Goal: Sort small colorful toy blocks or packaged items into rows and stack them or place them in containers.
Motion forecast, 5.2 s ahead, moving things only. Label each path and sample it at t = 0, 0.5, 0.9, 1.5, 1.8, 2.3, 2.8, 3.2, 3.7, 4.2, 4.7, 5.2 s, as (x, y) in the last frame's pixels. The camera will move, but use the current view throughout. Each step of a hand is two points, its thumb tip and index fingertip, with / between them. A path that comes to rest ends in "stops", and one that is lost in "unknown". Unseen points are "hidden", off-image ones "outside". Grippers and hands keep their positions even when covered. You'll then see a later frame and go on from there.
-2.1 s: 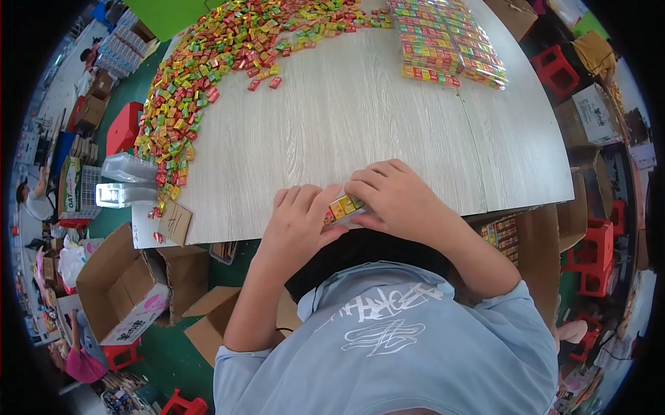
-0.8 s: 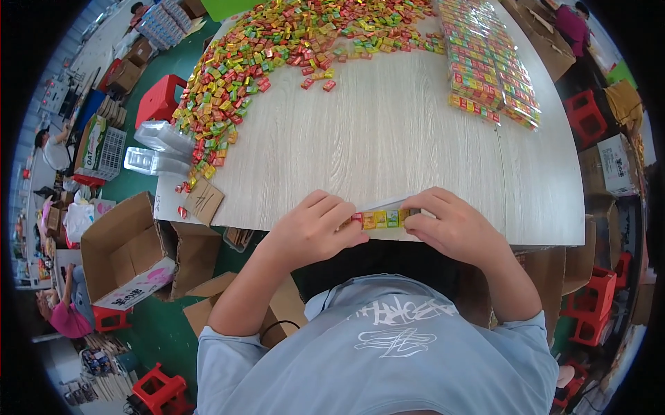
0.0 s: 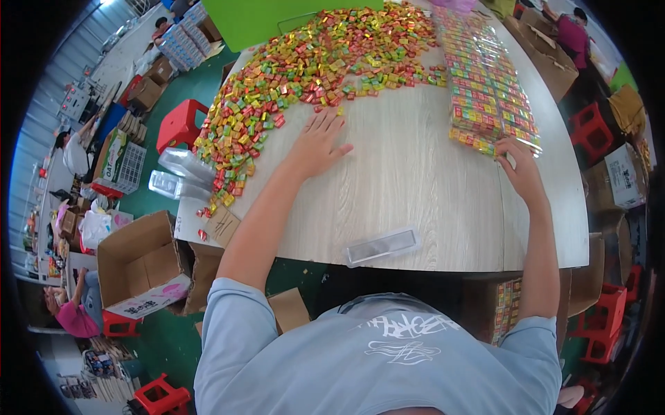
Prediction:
left hand: (351, 144)/(340, 113) (353, 150)/(344, 117) (345, 183)/(339, 143) unknown
right hand: (501, 160)/(502, 153) (501, 153)/(502, 147) (470, 129)/(472, 117) (362, 114)/(357, 89) (367, 131)/(360, 107) (396, 181)/(379, 157) (414, 164)/(410, 151) (419, 166)/(413, 150) (371, 123)/(361, 108) (399, 118)/(394, 112) (417, 164)/(415, 152) (395, 170)/(388, 156)

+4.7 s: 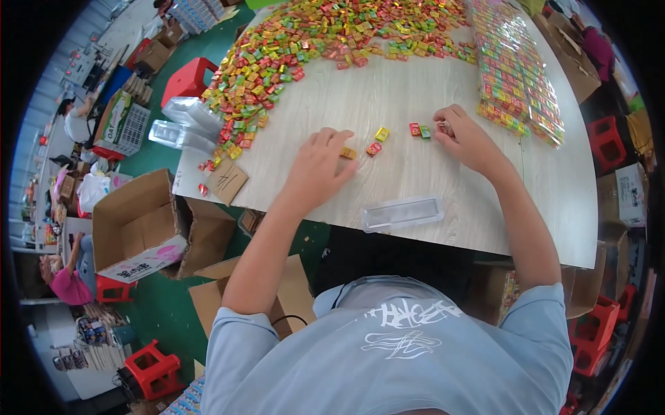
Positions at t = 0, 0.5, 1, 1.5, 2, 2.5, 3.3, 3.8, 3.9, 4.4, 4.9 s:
row of red, yellow and green candies: hidden hidden (379, 133) (379, 136) (378, 133) (378, 137) (399, 210) (402, 199) (404, 197) (394, 199) (393, 202)
left hand: (349, 160)/(350, 138) (378, 161)/(379, 143) (360, 146)/(355, 131) (363, 154)/(360, 132) (373, 150)/(368, 125) (367, 147)/(367, 131) (385, 227)/(387, 205) (377, 235)/(380, 195) (378, 232)/(382, 192) (382, 213)/(387, 180) (386, 217)/(389, 178)
right hand: (439, 136)/(438, 124) (415, 140)/(410, 124) (396, 138)/(393, 124) (399, 138)/(396, 121) (391, 142)/(382, 124) (393, 147)/(384, 132) (419, 220)/(414, 196) (426, 229)/(424, 205) (424, 222)/(424, 199) (419, 217)/(421, 205) (422, 214)/(424, 206)

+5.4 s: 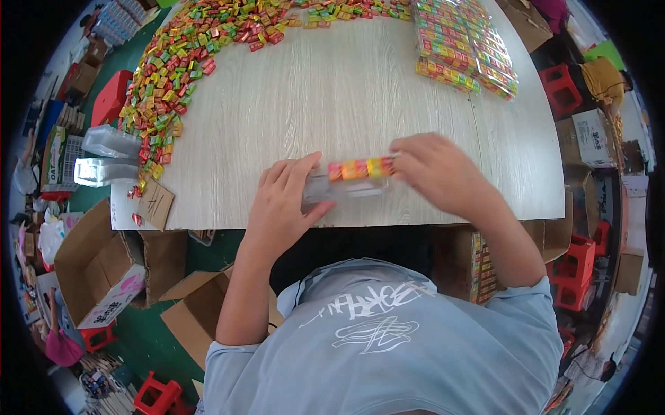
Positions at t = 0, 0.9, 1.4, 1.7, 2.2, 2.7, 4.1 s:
row of red, yellow and green candies: (362, 168) (460, 76) (459, 74) (459, 71) (439, 67) (444, 71) (444, 71)
left hand: (328, 204)/(318, 156) (412, 84)/(389, 74) (416, 84)/(397, 75) (358, 94)/(349, 83) (339, 103)/(338, 93) (341, 103)/(340, 95) (335, 103)/(337, 95)
right hand: (404, 174)/(405, 162) (469, 99)/(478, 79) (466, 97)/(474, 71) (478, 91)/(484, 74) (468, 91)/(471, 79) (473, 94)/(477, 81) (478, 94)/(481, 87)

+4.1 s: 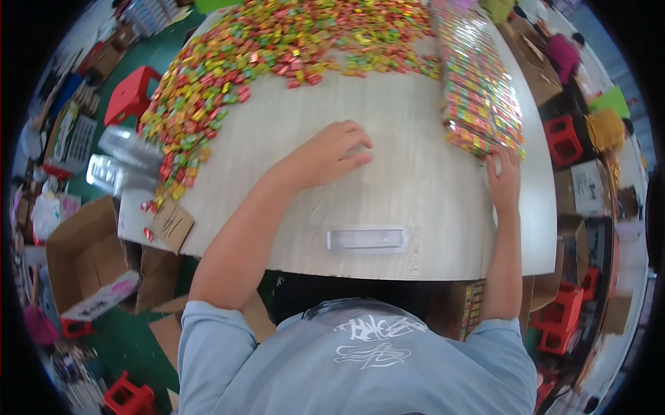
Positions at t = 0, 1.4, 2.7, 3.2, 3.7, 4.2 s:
left hand: (362, 156)/(364, 147) (376, 155)/(375, 145) (335, 99)/(336, 105) (338, 102)/(337, 105) (339, 128)/(337, 116) (334, 140)/(339, 125)
right hand: (490, 157)/(493, 150) (346, 86)/(356, 58) (352, 75)/(348, 53) (357, 98)/(351, 81) (371, 137)/(368, 130) (361, 145)/(371, 138)

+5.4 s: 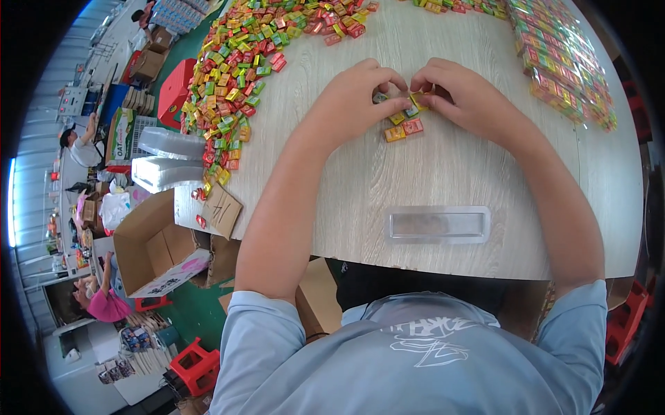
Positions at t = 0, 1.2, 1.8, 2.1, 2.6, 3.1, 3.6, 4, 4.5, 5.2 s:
row of green, yellow, orange and red candies: (402, 114) (400, 129) (409, 128) (410, 125) (417, 126) (415, 123) (419, 123) (418, 121) (411, 115) (403, 117)
left hand: (404, 104)/(395, 92) (364, 134)/(365, 108) (397, 147)/(394, 124) (394, 142)/(386, 124) (407, 141)/(391, 120) (403, 131)/(393, 111) (389, 116)/(390, 109) (399, 125)/(394, 96) (403, 127)/(406, 98) (374, 128)/(371, 107)
right hand: (428, 97)/(422, 86) (444, 120)/(444, 107) (438, 136)/(439, 119) (436, 139)/(436, 111) (452, 160)/(456, 133) (455, 144)/(456, 125) (446, 146)/(456, 121) (447, 153)/(444, 114) (423, 132)/(417, 97) (418, 130)/(411, 106)

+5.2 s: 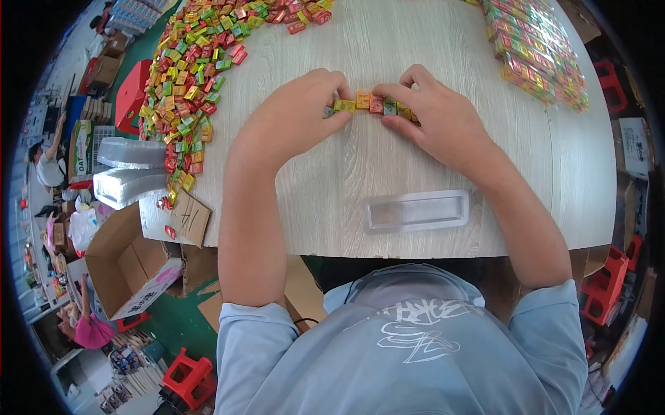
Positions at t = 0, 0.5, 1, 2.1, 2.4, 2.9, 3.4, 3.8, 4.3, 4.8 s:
row of green, yellow, orange and red candies: (374, 105) (374, 104) (373, 103) (395, 130) (420, 198) (409, 195) (404, 195) (416, 201) (419, 202) (422, 203)
left hand: (343, 117)/(338, 96) (338, 110)/(346, 92) (351, 117)/(348, 86) (385, 149)/(379, 122) (402, 216)/(406, 190) (389, 236)/(387, 201) (385, 216)/(385, 198) (395, 219)/(393, 202) (396, 222)/(397, 202) (398, 224)/(397, 205)
right hand: (388, 117)/(381, 92) (389, 118)/(381, 94) (390, 115)/(390, 86) (413, 146)/(409, 120) (435, 210)/(435, 185) (437, 237)/(437, 206) (428, 246)/(439, 193) (440, 219)/(446, 197) (445, 222)/(451, 202) (461, 213)/(463, 198)

